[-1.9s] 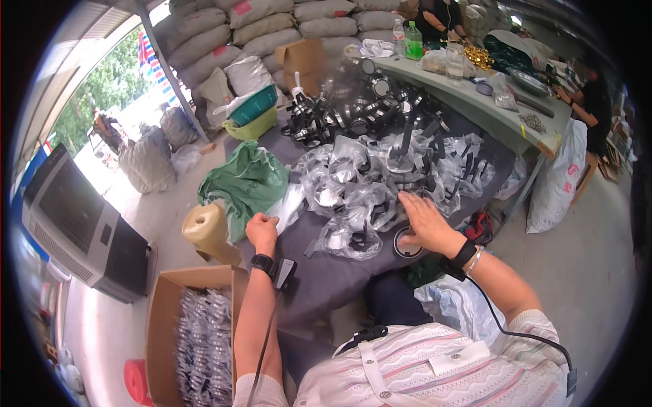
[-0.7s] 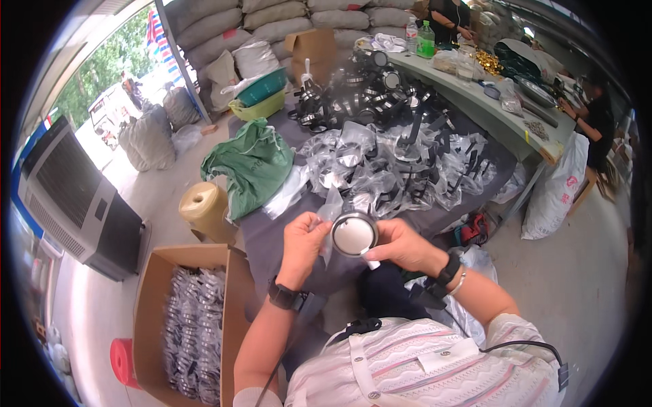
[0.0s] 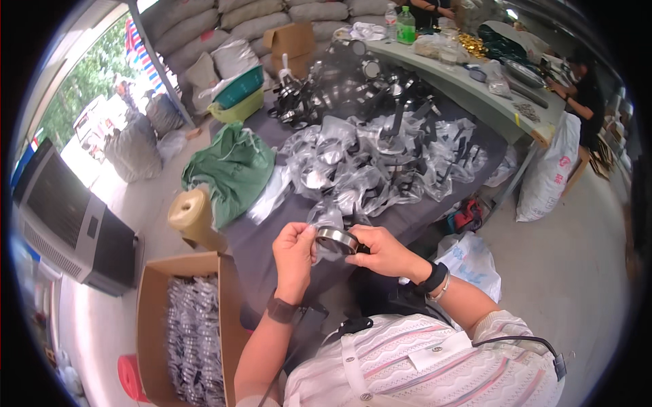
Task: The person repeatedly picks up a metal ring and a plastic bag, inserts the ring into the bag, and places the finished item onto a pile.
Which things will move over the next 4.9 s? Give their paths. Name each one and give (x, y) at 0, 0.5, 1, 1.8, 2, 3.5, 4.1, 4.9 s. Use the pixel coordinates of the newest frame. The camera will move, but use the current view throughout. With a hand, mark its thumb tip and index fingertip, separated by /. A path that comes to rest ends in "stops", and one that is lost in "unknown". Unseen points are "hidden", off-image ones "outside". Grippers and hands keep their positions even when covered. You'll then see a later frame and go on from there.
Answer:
black-rimmed metal ring lid: (336, 240) (317, 230) (304, 211) stops
clear plastic bag: (326, 229) (312, 233) (300, 211) stops
black-rimmed metal ring lid: hidden hidden hidden hidden hidden (390, 115) (399, 70) (340, 260)
left hand: (312, 226)/(313, 231) (351, 276)/(350, 276) (262, 213)/(255, 202) (267, 212)/(262, 216) (266, 213)/(262, 217) (277, 206)/(272, 208) (276, 205)/(272, 207) (271, 200)/(268, 203)
right hand: (349, 260)/(350, 249) (326, 249)/(326, 243) (316, 221)/(315, 208) (430, 87)/(431, 83) (424, 89)/(424, 84) (403, 118)/(394, 111) (405, 69)/(400, 66) (347, 254)/(344, 251)

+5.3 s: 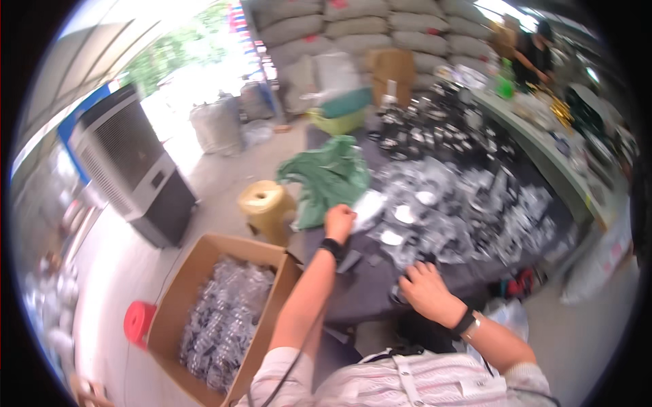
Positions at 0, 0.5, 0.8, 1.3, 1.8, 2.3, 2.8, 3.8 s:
black-rimmed metal ring lid: (400, 292) (402, 293) (405, 266) (407, 267) (413, 258) (422, 205) (429, 205) (429, 205)
clear plastic bag: (366, 211) (361, 214) (367, 227) (388, 281) (404, 269) (417, 206) (428, 207) (428, 207)
left hand: (354, 215)/(351, 215) (347, 218)/(341, 220) (368, 243)/(357, 245) (385, 265)/(386, 265) (417, 316)/(418, 315) (353, 220)/(349, 219) (354, 219)/(350, 221) (350, 227)/(343, 229)
right hand: (408, 291)/(408, 285) (420, 295)/(413, 285) (408, 291)/(401, 275) (411, 290)/(406, 279) (417, 275)/(414, 266) (438, 220)/(436, 213) (475, 170)/(475, 163) (482, 182)/(485, 178)

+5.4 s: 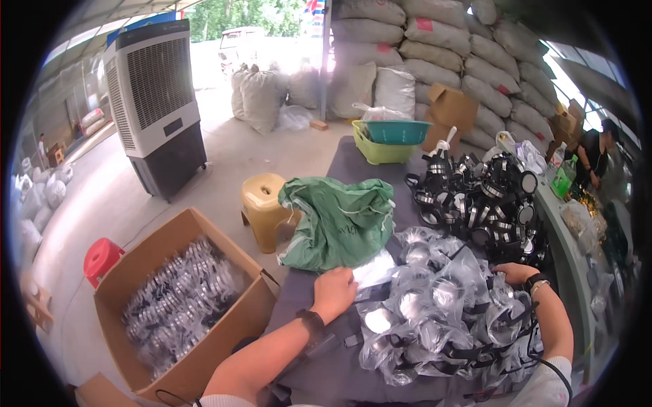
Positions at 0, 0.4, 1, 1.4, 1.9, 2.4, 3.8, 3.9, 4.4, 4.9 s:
black-rimmed metal ring lid: hidden (510, 258) (581, 252) (412, 397) (400, 393) (367, 377) (432, 312) (439, 324) stops
clear plastic bag: hidden hidden (372, 272) (369, 268) (363, 307) (331, 347) (427, 309) (434, 325) stops
left hand: (356, 286)/(349, 284) (359, 285)/(352, 283) (354, 275)/(350, 273) (355, 266)/(353, 265) (353, 324)/(342, 322) (359, 381)/(364, 378) (359, 283)/(354, 276) (355, 285)/(349, 282) (348, 281)/(340, 281) (347, 284)/(340, 284)
right hand: (504, 284)/(494, 274) (507, 265)/(507, 260) (587, 264)/(592, 255) outside/(429, 403) outside/(403, 399) outside/(363, 391) (441, 338)/(443, 330) (468, 335)/(468, 326) (536, 278)/(537, 281) (534, 268)/(527, 283)

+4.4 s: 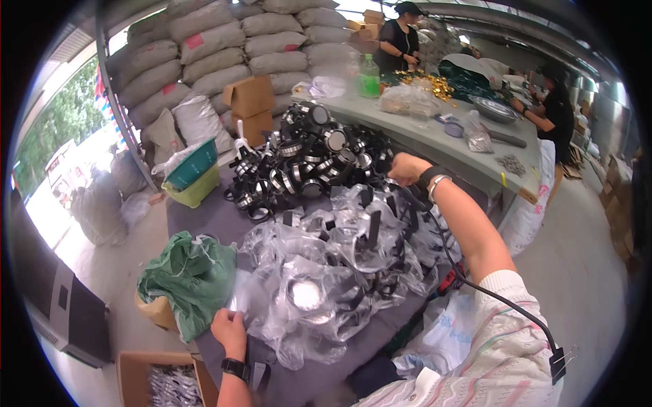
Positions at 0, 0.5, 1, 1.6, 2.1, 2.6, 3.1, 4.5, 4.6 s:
black-rimmed metal ring lid: hidden (389, 178) (369, 132) (318, 358) (315, 353) (314, 368) (316, 363) (306, 294) (306, 294)
clear plastic bag: hidden hidden (243, 289) (238, 302) (250, 334) (278, 341) (295, 361) (303, 297) (303, 297)
left hand: (239, 314)/(234, 320) (240, 317)/(236, 322) (236, 304)/(232, 306) (233, 324)/(232, 325) (262, 357)/(260, 355) (273, 366)/(271, 375) (297, 372)/(306, 372) (237, 307)/(232, 305) (239, 309)/(234, 308)
right hand: (390, 176)/(394, 176) (386, 167)/(393, 181) (380, 148)/(374, 139) (337, 362)/(328, 361) (343, 371)/(339, 361) (330, 400)/(316, 389) (333, 394)/(316, 382) (397, 220)/(395, 217) (394, 222)/(393, 220)

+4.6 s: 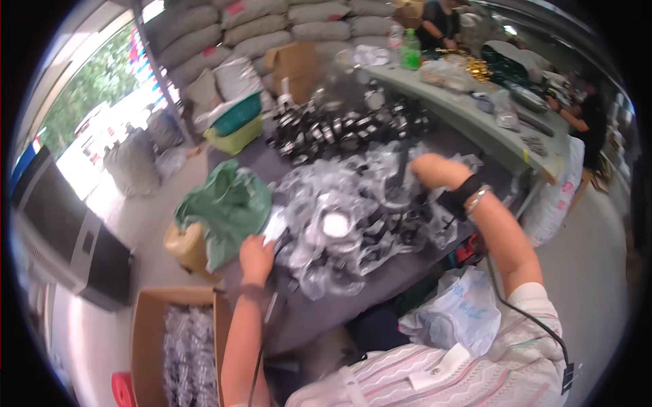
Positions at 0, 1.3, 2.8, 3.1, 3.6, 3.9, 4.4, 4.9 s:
black-rimmed metal ring lid: hidden (424, 118) (372, 283) (338, 277) (327, 264) (324, 285) (333, 273) (336, 227)
clear plastic bag: hidden (273, 232) (268, 239) (289, 268) (308, 305) (308, 292) (339, 289) (334, 230)
left hand: (269, 243)/(264, 243) (267, 251)/(263, 254) (255, 252)/(252, 256) (299, 280)/(293, 285) (297, 291)/(301, 290) (309, 302)/(312, 301) (350, 333)/(355, 329) (274, 248)/(267, 243)
right hand: (421, 177)/(420, 175) (421, 120)/(425, 111) (382, 302)/(382, 292) (341, 318)/(326, 296) (327, 307)/(317, 292) (326, 321)/(327, 303) (353, 295)/(344, 286) (419, 165)/(416, 157)

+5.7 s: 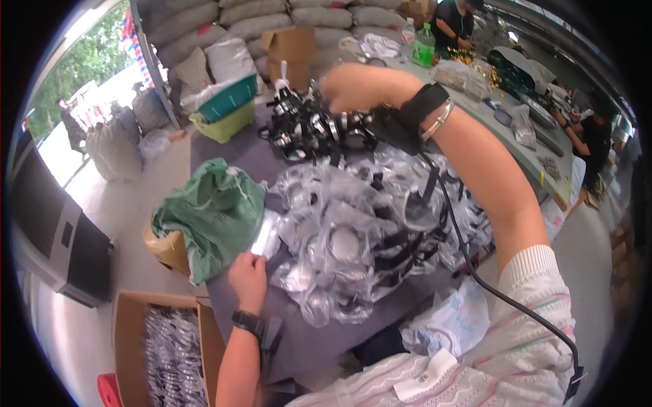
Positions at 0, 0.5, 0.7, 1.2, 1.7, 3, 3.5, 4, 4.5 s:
black-rimmed metal ring lid: (344, 244) (344, 244) (337, 242) (365, 231) (387, 206) hidden hidden hidden hidden
clear plastic bag: (342, 247) (342, 247) (336, 244) (364, 232) (387, 207) hidden hidden hidden hidden
pile of bagged metal ring lids: (372, 229) (372, 229) (396, 218) (392, 209) (412, 193) stops
black-rimmed metal ring lid: hidden hidden hidden hidden hidden (303, 138) (280, 158) (321, 246) (341, 288)
black-rimmed metal ring lid: hidden hidden hidden hidden hidden hidden (286, 164) (320, 278) (335, 324)
left hand: (264, 260)/(259, 263) (313, 285)/(282, 242) (347, 306)/(322, 243) (381, 295)/(366, 232) (406, 256)/(389, 203) (278, 249)/(272, 244) (269, 258)/(267, 260) (263, 248)/(259, 251) (258, 243)/(253, 243)
right hand: (340, 112)/(339, 101) (477, 231)/(505, 207) (446, 241)/(489, 211) (454, 200)/(484, 175) (466, 182)/(483, 160) (310, 153)/(311, 152) (287, 160)/(289, 157) (334, 243)/(325, 225) (352, 299)/(356, 286)

